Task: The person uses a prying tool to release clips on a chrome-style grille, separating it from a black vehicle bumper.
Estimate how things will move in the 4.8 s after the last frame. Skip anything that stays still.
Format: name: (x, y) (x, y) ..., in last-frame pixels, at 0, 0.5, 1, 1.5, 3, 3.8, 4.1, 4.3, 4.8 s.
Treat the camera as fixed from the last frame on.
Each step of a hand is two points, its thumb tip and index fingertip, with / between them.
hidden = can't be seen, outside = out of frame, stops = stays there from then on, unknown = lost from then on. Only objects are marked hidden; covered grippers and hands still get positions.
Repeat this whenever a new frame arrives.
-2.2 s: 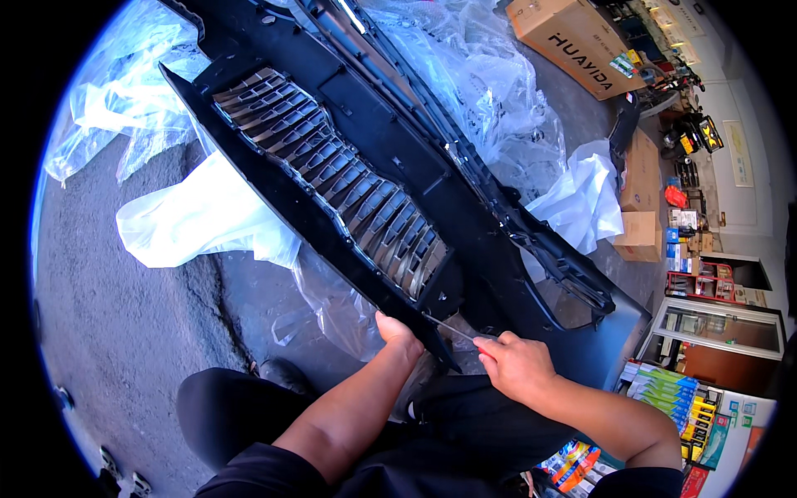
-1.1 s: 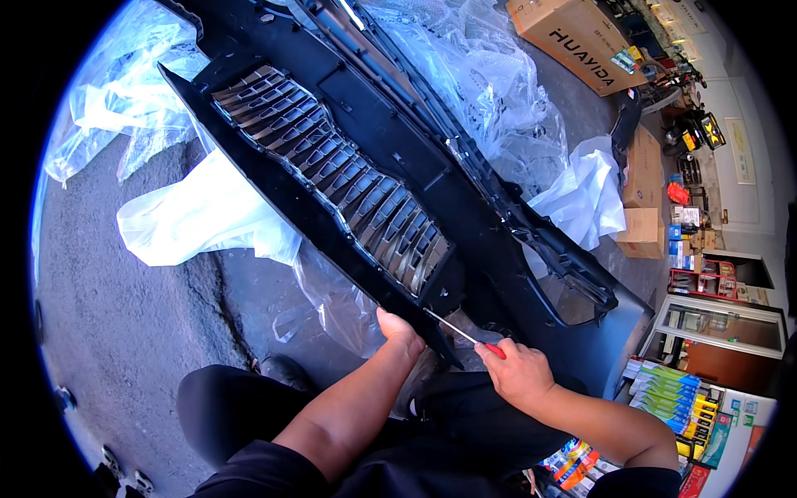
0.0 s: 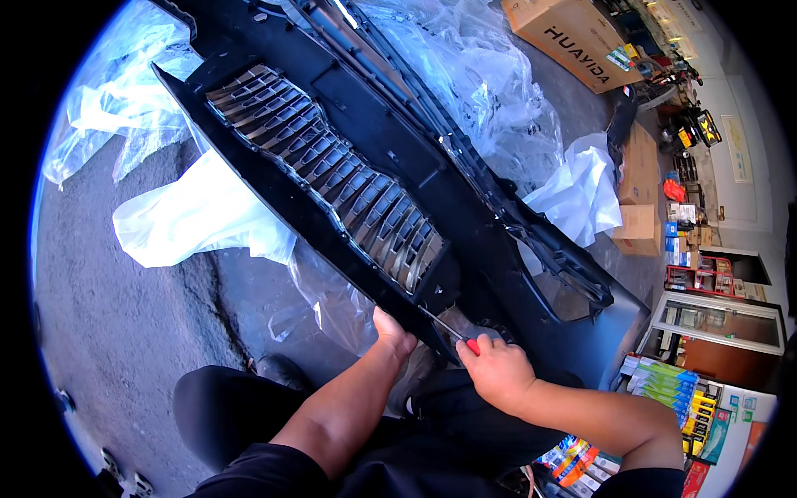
right hand: (477, 363)/(465, 342) (463, 339)/(461, 329) (477, 357)/(469, 339) (474, 345)/(478, 336) (468, 355)/(463, 339) (469, 359)/(466, 342) (463, 336)/(463, 325) (467, 343)/(467, 331) (462, 353)/(461, 343)

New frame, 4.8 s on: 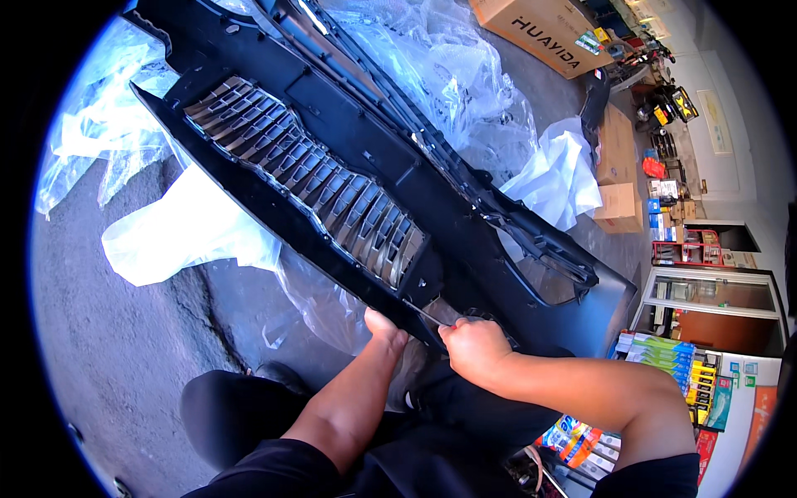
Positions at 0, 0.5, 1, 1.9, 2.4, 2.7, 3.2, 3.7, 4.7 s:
red-handled screwdriver: (448, 327) (445, 326) (444, 332) (480, 256) (465, 249) (462, 250) (473, 262) (530, 367) (456, 392)
left hand: (373, 289)/(391, 291) (373, 292)/(389, 291) (373, 290)/(387, 289) (323, 268)/(343, 270) (323, 286)/(337, 283) (332, 282)/(344, 281) (308, 258)/(331, 259) (297, 264)/(313, 264) (271, 249)/(286, 252)
right hand: (452, 341)/(451, 332) (447, 332)/(448, 326) (445, 324)/(440, 327) (494, 265)/(484, 259) (474, 255)/(464, 250) (470, 256)/(461, 250) (484, 274)/(472, 260) (512, 362)/(516, 368) (466, 371)/(462, 371)

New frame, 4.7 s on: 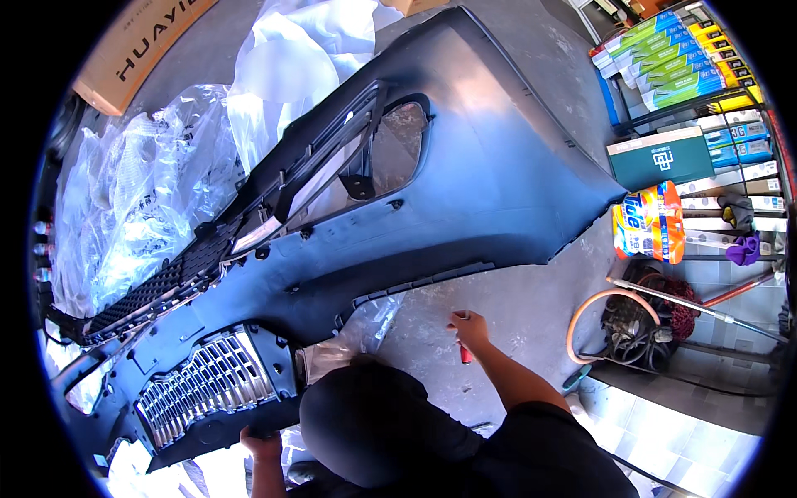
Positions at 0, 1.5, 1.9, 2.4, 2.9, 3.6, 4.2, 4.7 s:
red-handled screwdriver: (463, 345) (438, 345) (286, 334) (252, 349) (270, 349) (268, 353) (257, 359) (285, 369)
left hand: (246, 425)/(253, 412) (244, 438)/(259, 438) (253, 356)/(281, 339) (268, 349)/(277, 348) (263, 346)/(269, 341) (242, 351)/(249, 341) (231, 353)/(237, 350) (246, 342)/(253, 341)
right hand: (451, 317)/(450, 318) (427, 355)/(432, 353) (292, 349)/(288, 339) (258, 356)/(238, 343) (275, 354)/(272, 339) (279, 357)/(262, 346) (273, 362)/(252, 351) (278, 373)/(254, 355)

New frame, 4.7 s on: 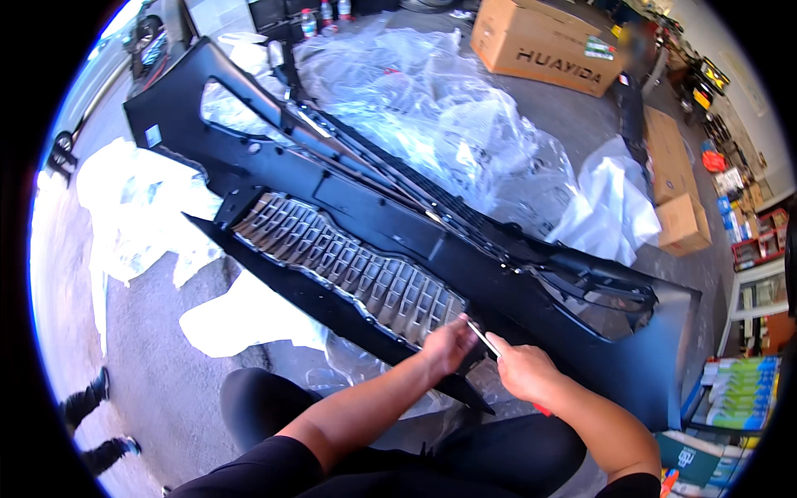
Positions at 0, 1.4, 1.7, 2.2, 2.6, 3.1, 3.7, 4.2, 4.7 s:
red-handled screwdriver: (508, 364) (531, 379) (532, 378) (532, 364) (523, 356) (521, 345) (513, 336) (518, 340) (520, 335)
left hand: (462, 313)/(468, 320) (522, 381)/(528, 388) (528, 372)/(530, 382) (524, 351)/(526, 364) (522, 346)/(523, 360) (518, 337)/(521, 352) (486, 385)/(481, 410) (469, 390)/(466, 400) (472, 391)/(468, 397)
right hand: (502, 361)/(492, 334) (494, 350)/(489, 341) (494, 347)/(488, 339) (502, 347)/(485, 340) (499, 337)/(494, 330) (530, 360)/(528, 343) (519, 349)/(527, 334) (526, 346)/(536, 332) (518, 344)/(526, 337)

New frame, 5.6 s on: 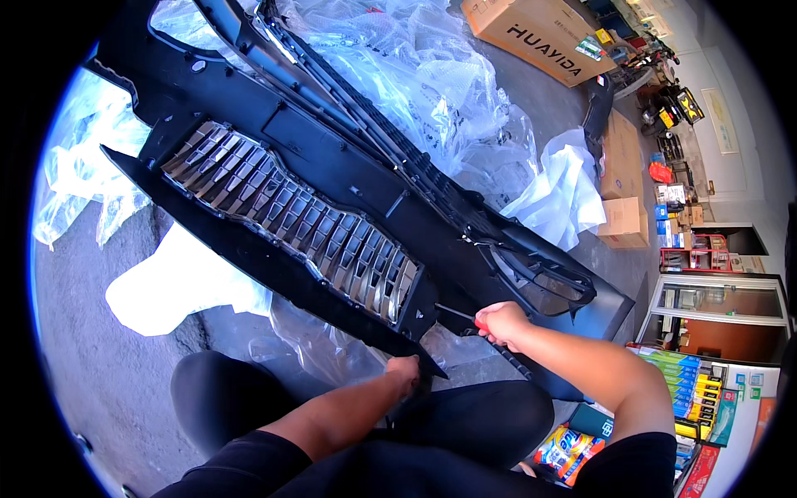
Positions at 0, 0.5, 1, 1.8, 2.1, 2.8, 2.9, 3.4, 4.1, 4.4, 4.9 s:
right hand: (474, 323)/(477, 323) (476, 318)/(477, 326) (490, 338)/(481, 321) (491, 337)/(486, 321) (479, 329)/(477, 326) (484, 339)/(475, 323) (480, 335)/(474, 322) (490, 331)/(482, 316) (488, 335)/(485, 325) (477, 324)/(474, 321) (482, 336)/(478, 324)

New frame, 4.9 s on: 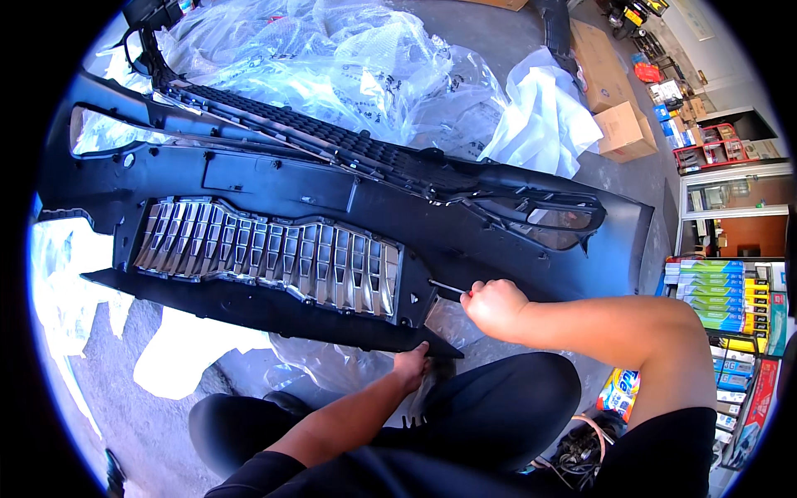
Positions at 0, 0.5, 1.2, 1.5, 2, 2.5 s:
left hand: (427, 343)/(427, 348) (426, 344)/(425, 351) (428, 343)/(428, 349) (426, 344)/(425, 351) (422, 329)/(422, 348) (396, 283)/(402, 281)
right hand: (484, 311)/(477, 299) (472, 303)/(469, 299) (471, 298)/(469, 298) (470, 296)/(465, 297) (479, 288)/(478, 278) (478, 314)/(485, 313)

